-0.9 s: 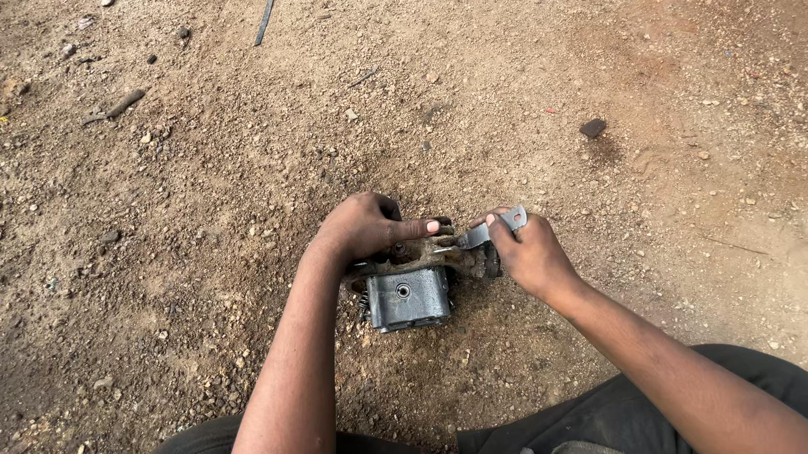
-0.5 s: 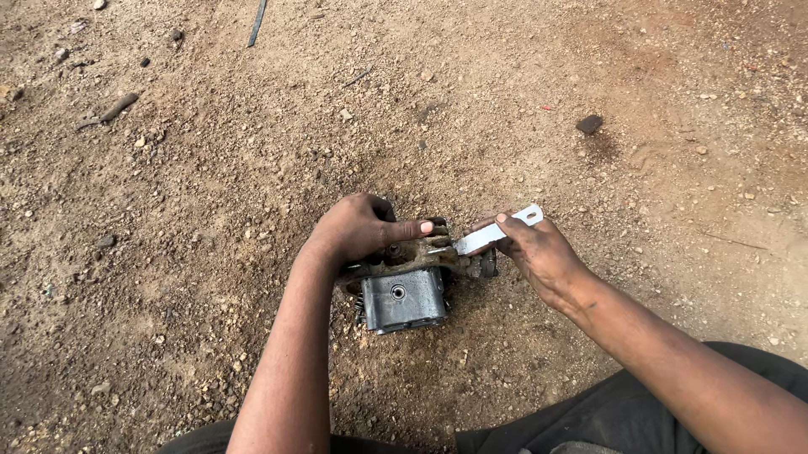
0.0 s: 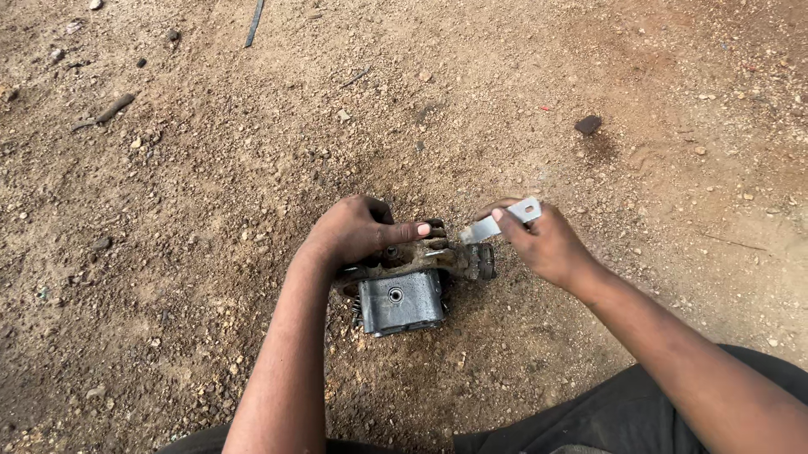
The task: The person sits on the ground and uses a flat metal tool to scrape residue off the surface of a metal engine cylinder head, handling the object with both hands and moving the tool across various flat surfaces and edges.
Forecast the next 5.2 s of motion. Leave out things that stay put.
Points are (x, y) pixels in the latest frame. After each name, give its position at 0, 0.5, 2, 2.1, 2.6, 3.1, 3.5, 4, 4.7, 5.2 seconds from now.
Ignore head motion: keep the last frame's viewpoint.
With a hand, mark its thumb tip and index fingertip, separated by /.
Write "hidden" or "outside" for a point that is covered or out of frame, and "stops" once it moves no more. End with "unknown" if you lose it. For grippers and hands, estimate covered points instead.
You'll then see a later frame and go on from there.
metal engine cylinder head: (403, 274) (432, 326) (416, 275) (411, 265) (409, 247) stops
flat metal scraper: (501, 221) (518, 204) (497, 230) (494, 219) (498, 178) (482, 171) (491, 166) (485, 170) (465, 190) (472, 193)
left hand: (427, 237)/(388, 238) (443, 366)/(420, 315) (416, 260)/(329, 238) (411, 253)/(341, 247) (402, 235)/(330, 210) (401, 236)/(334, 217) (401, 237)/(335, 213) (404, 240)/(333, 209) (405, 235)/(341, 214) (406, 232)/(341, 206)
right hand: (493, 212)/(477, 221) (511, 200)/(496, 209) (491, 226)/(471, 235) (489, 216)/(470, 224) (500, 167)/(500, 170) (484, 155)/(480, 148) (480, 165)/(485, 154) (491, 149)/(486, 148) (460, 176)/(456, 176) (470, 179)/(465, 176)

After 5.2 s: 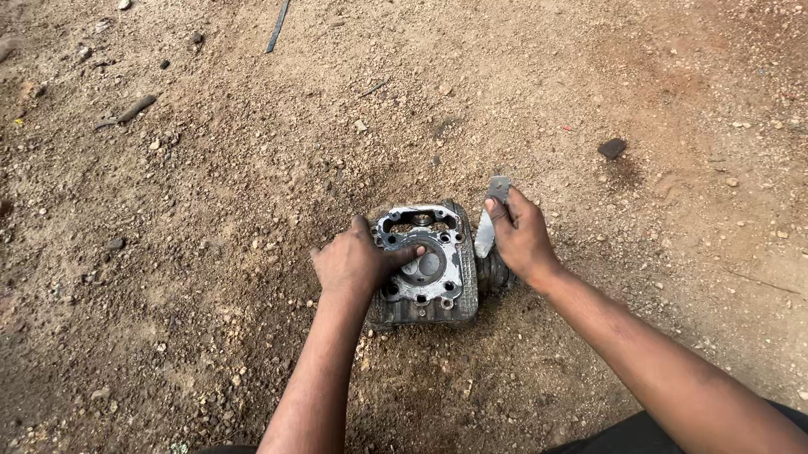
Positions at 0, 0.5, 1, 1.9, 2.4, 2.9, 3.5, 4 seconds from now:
flat metal scraper: (491, 217) (493, 212) (510, 206) (501, 247) (506, 211) (518, 203) (503, 213) (514, 221)
right hand: (490, 202)/(485, 199) (491, 203)/(488, 204) (510, 200)/(506, 206) (501, 228)/(492, 230) (504, 200)/(506, 207) (515, 191)/(519, 200) (502, 202)/(508, 213) (519, 204)/(514, 210)

